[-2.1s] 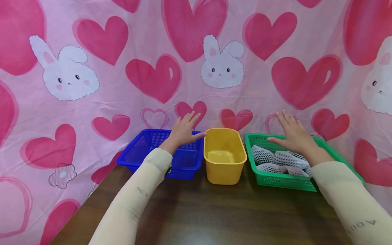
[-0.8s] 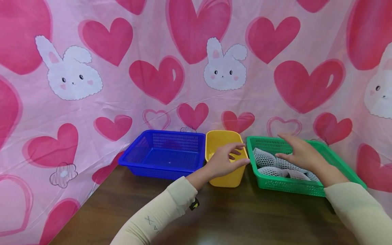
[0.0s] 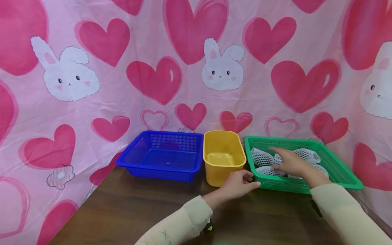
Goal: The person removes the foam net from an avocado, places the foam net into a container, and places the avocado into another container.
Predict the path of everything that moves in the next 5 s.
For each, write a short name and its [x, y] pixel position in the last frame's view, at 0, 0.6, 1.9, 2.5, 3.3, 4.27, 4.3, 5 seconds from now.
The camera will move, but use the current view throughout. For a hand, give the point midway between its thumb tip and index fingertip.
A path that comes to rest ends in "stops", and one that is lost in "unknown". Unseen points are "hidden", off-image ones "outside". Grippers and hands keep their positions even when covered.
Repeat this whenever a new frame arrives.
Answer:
white foam net: [268, 171] [268, 171] [263, 170] [265, 168] [268, 163] [273, 151] stops
dark green avocado: [267, 171] [267, 171] [263, 170] [265, 168] [268, 163] [273, 151] stops
right hand: [271, 160] [267, 168] [266, 173] [267, 172] [270, 165] [273, 153] stops

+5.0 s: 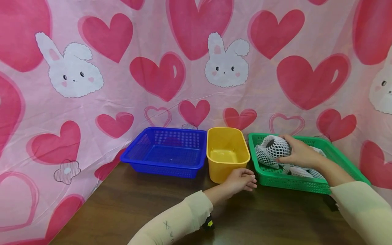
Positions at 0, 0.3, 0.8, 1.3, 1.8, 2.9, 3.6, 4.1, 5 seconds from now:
white foam net: [278, 147] [273, 152] [263, 162] [248, 179] [237, 192] [227, 200] [227, 199] [229, 199] [231, 199]
dark green avocado: [277, 147] [272, 151] [262, 162] [248, 179] [236, 192] [226, 200] stops
left hand: [256, 178] [250, 177] [235, 174] [224, 180] [218, 186] [215, 196] [218, 196] [219, 197] [225, 202]
right hand: [277, 150] [272, 153] [262, 165] [248, 183] [237, 195] [227, 203] [227, 202] [233, 202] [232, 204]

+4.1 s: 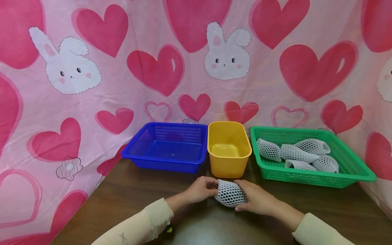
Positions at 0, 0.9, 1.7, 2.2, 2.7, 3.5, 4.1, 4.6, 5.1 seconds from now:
white foam net: [231, 193] [233, 193] [231, 193] [232, 192] [234, 191] [244, 181] [244, 172] [241, 154] [232, 135]
dark green avocado: [228, 193] [228, 192] [225, 191] [222, 189] [220, 187] [214, 182] [210, 181] stops
left hand: [221, 192] [226, 196] [224, 195] [222, 192] [219, 188] [212, 183] [208, 182] stops
right hand: [235, 196] [234, 198] [237, 198] [239, 200] [243, 197] [254, 187] [256, 178] [250, 163] [239, 144]

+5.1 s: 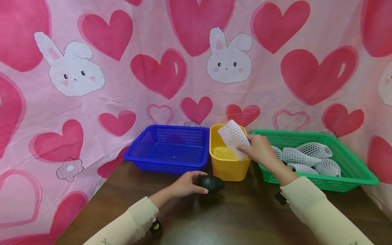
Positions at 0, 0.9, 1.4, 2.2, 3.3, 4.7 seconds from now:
white foam net: [234, 138] [230, 136] [226, 142] [221, 146] [221, 151] [233, 154]
dark green avocado: [209, 184] [210, 185] [210, 185] [208, 184] [207, 184] [201, 171]
left hand: [208, 185] [209, 186] [208, 186] [206, 186] [205, 185] [198, 171]
right hand: [241, 146] [233, 141] [229, 146] [222, 152] [223, 153] [223, 141]

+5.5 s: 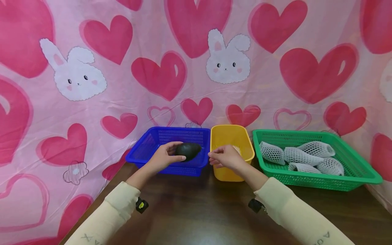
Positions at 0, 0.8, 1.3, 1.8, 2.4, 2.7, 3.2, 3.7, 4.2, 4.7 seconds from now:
dark green avocado: [187, 150] [175, 145] [166, 146] [159, 148] [153, 154] [155, 154] [155, 154] [155, 155] [155, 154] [151, 155]
left hand: [184, 152] [172, 146] [164, 147] [156, 149] [150, 158] [151, 157] [150, 158] [149, 157] [150, 156] [151, 150]
right hand: [208, 156] [203, 169] [203, 168] [202, 167] [202, 166] [202, 167] [202, 167] [202, 167] [202, 167] [205, 173]

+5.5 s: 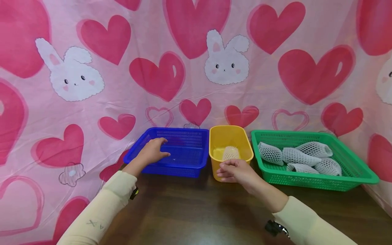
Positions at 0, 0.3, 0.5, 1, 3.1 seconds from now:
left hand: [167, 149] [178, 150] [186, 152] [207, 160] [264, 176]
right hand: [220, 167] [229, 161] [235, 158] [253, 150] [310, 164]

